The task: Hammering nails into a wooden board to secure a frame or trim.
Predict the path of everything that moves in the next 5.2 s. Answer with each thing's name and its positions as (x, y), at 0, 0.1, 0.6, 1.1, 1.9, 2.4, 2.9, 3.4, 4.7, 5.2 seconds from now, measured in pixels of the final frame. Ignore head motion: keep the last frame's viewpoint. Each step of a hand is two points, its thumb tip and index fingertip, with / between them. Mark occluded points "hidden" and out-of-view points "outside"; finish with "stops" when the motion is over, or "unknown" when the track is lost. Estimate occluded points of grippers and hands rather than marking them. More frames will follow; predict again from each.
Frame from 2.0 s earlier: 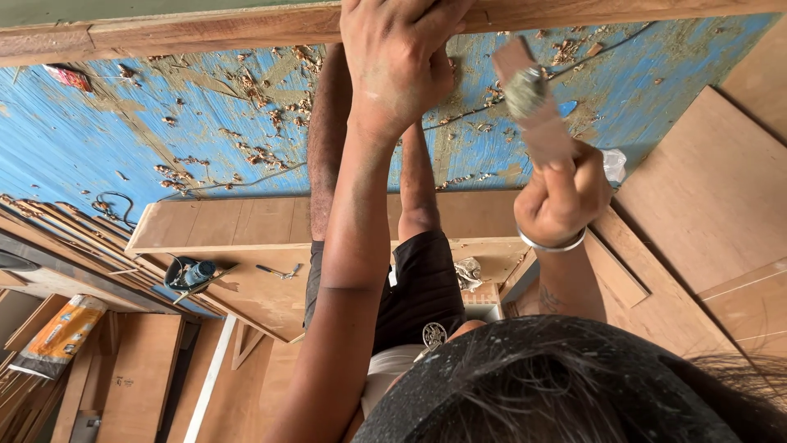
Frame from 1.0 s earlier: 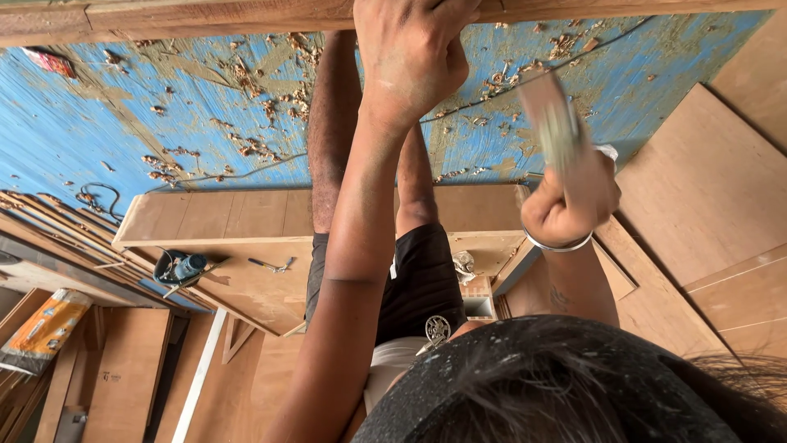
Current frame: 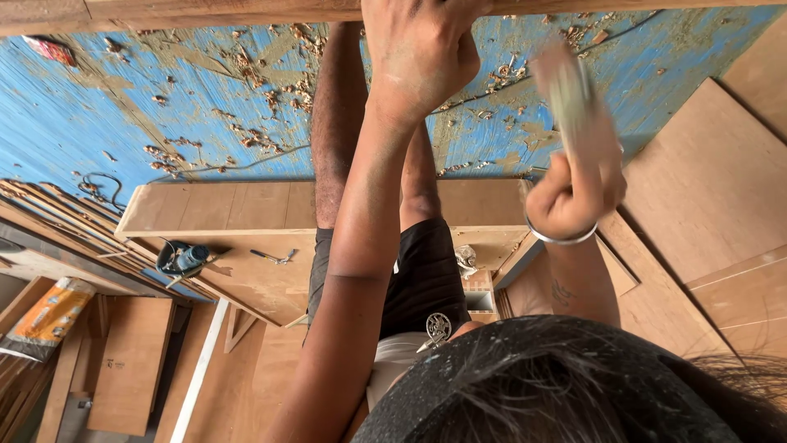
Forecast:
hammer with wooden handle: (582, 133) (562, 155) (560, 101) (575, 149) (559, 95) (571, 147) (592, 120) (636, 195) (705, 178) (694, 143)
left hand: (450, 17)/(484, 3) (450, 13)/outside (453, 21)/(499, 3) (457, 23)/(493, 6) (460, 29)/(502, 10) (458, 29)/(496, 10) (464, 32)/(491, 23) (613, 105)/(640, 98) (636, 174)/(665, 179) outside
right hand: (560, 144)/(577, 112) (558, 138)/(568, 104) (551, 136)/(569, 114) (561, 141)/(580, 116) (555, 139)/(569, 112) (559, 146)/(576, 119) (558, 156)/(596, 145) (573, 167)/(581, 156) (648, 176)/(648, 180) (635, 162)/(631, 162)

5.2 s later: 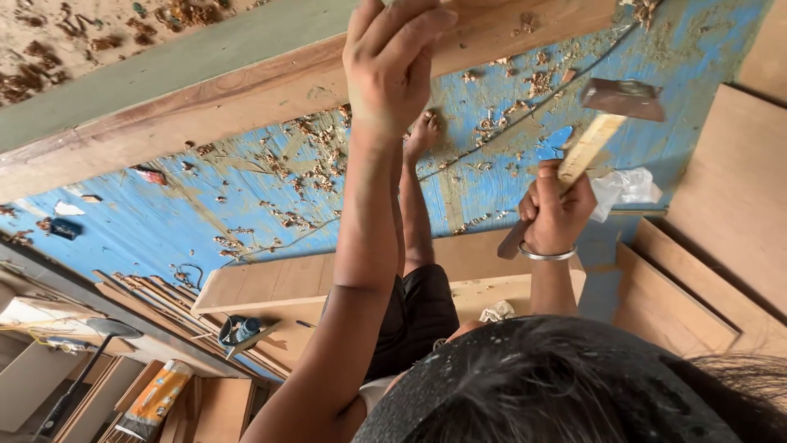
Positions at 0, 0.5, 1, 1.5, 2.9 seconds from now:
hammer with wooden handle: (593, 141) (566, 136) (545, 115) (535, 132) (536, 133)
left hand: (436, 29)/(447, 16) (453, 23)/(473, 16) (447, 12)/(454, 0) (439, 29)/(457, 14) (435, 39)/(447, 14)
right hand: (545, 169)/(545, 169) (529, 165)/(532, 162) (527, 154)/(566, 131) (518, 154)/(529, 129) (517, 147)/(527, 114)

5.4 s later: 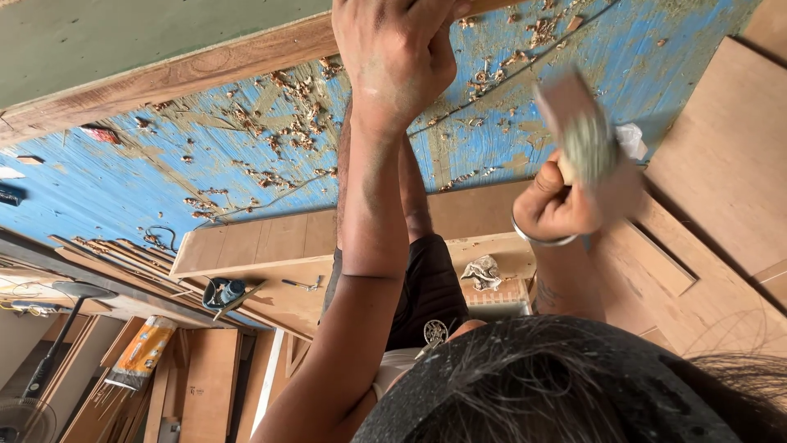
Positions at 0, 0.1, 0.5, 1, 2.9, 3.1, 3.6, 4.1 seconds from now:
hammer with wooden handle: (582, 154) (532, 84) (531, 77) (575, 153) (575, 149) (566, 90) (646, 160) (714, 119)
right hand: (545, 145)/(560, 117) (538, 133)/(547, 107) (539, 136)/(557, 111) (545, 131)/(559, 99) (551, 141)/(572, 119) (557, 131)/(573, 111) (568, 142)/(574, 133) (669, 97)/(647, 116)

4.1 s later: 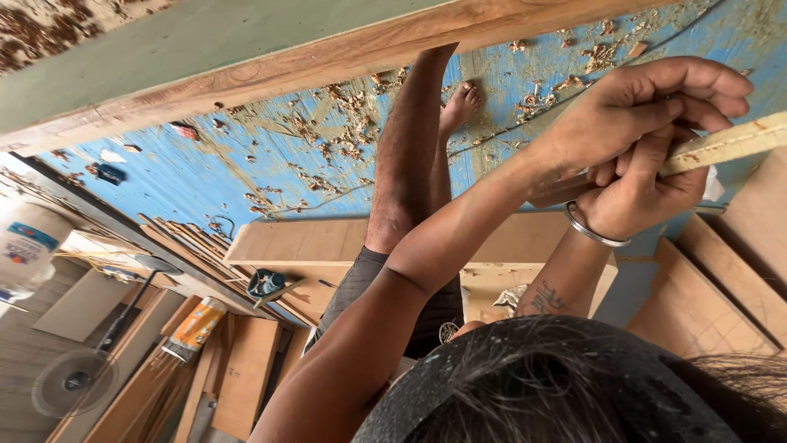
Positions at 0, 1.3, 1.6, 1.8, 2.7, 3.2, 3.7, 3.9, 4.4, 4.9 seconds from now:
hammer with wooden handle: (713, 148) (761, 154) (721, 132) (691, 127) (653, 119) (629, 133) (623, 103) (631, 123) (627, 118) (626, 88)
left hand: (687, 102)/(726, 102) (674, 94)/(736, 73) (637, 2)/outside outside outside outside outside outside outside outside
right hand: (668, 123)/(647, 141) (706, 146)/(691, 144) (659, 142)/(652, 144) (633, 139)/(629, 144) (601, 142)/(614, 136) (591, 185)/(637, 170) (595, 153)/(634, 136) (599, 158)/(642, 147) (599, 157)/(638, 143) (597, 149)/(631, 125)

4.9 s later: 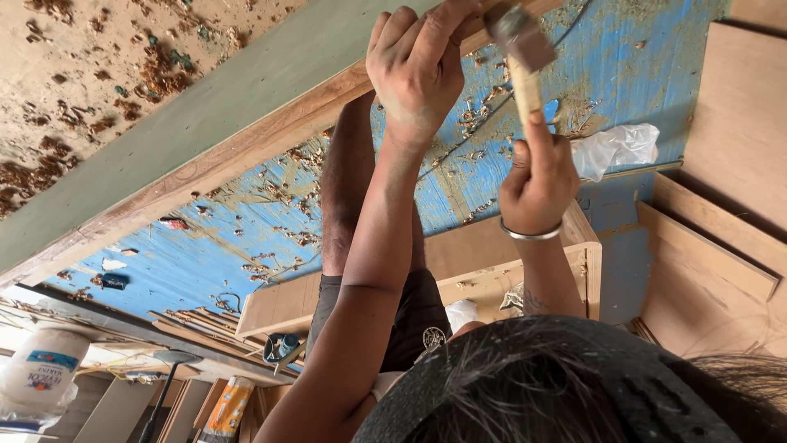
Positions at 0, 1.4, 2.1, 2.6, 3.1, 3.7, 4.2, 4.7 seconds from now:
hammer with wooden handle: (526, 89) (559, 104) (562, 118) (547, 112) (552, 97) (536, 91) (571, 153) (541, 102)
left hand: (466, 9)/(472, 1) (459, 19)/outside (449, 32)/outside (444, 34)/(463, 15) (443, 40)/(462, 20) (448, 35)/(466, 13) (474, 36)/(473, 4) (471, 40)/(469, 7)
right hand: (522, 144)/(540, 118) (534, 155)/(567, 129) (543, 145)/(566, 119) (542, 150)/(564, 127) (546, 146)/(560, 119) (538, 151)/(551, 133) (545, 160)/(568, 138) (543, 154)/(559, 127)

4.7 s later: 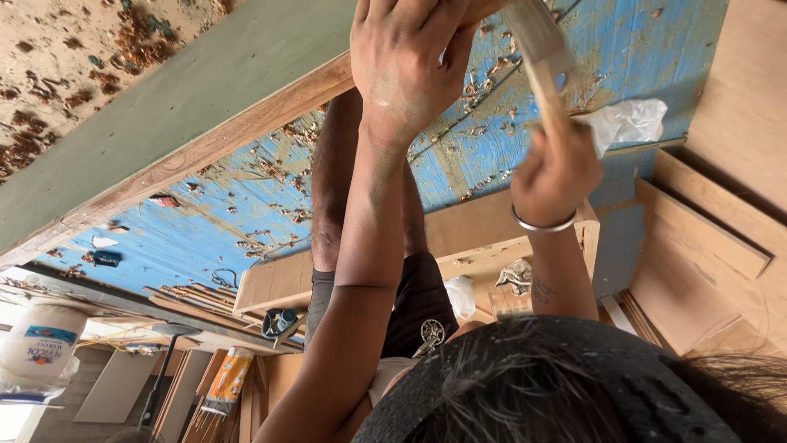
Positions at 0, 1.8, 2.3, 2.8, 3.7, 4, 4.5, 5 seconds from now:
hammer with wooden handle: (547, 89) hidden hidden hidden outside outside outside outside
long green panel with wooden edge trim: (283, 90) (283, 90) (254, 125) (212, 117) (171, 93) (167, 93) (138, 108) (149, 72)
left hand: (472, 20)/outside (480, 10)/outside (392, 25)/(408, 3) outside outside outside outside outside

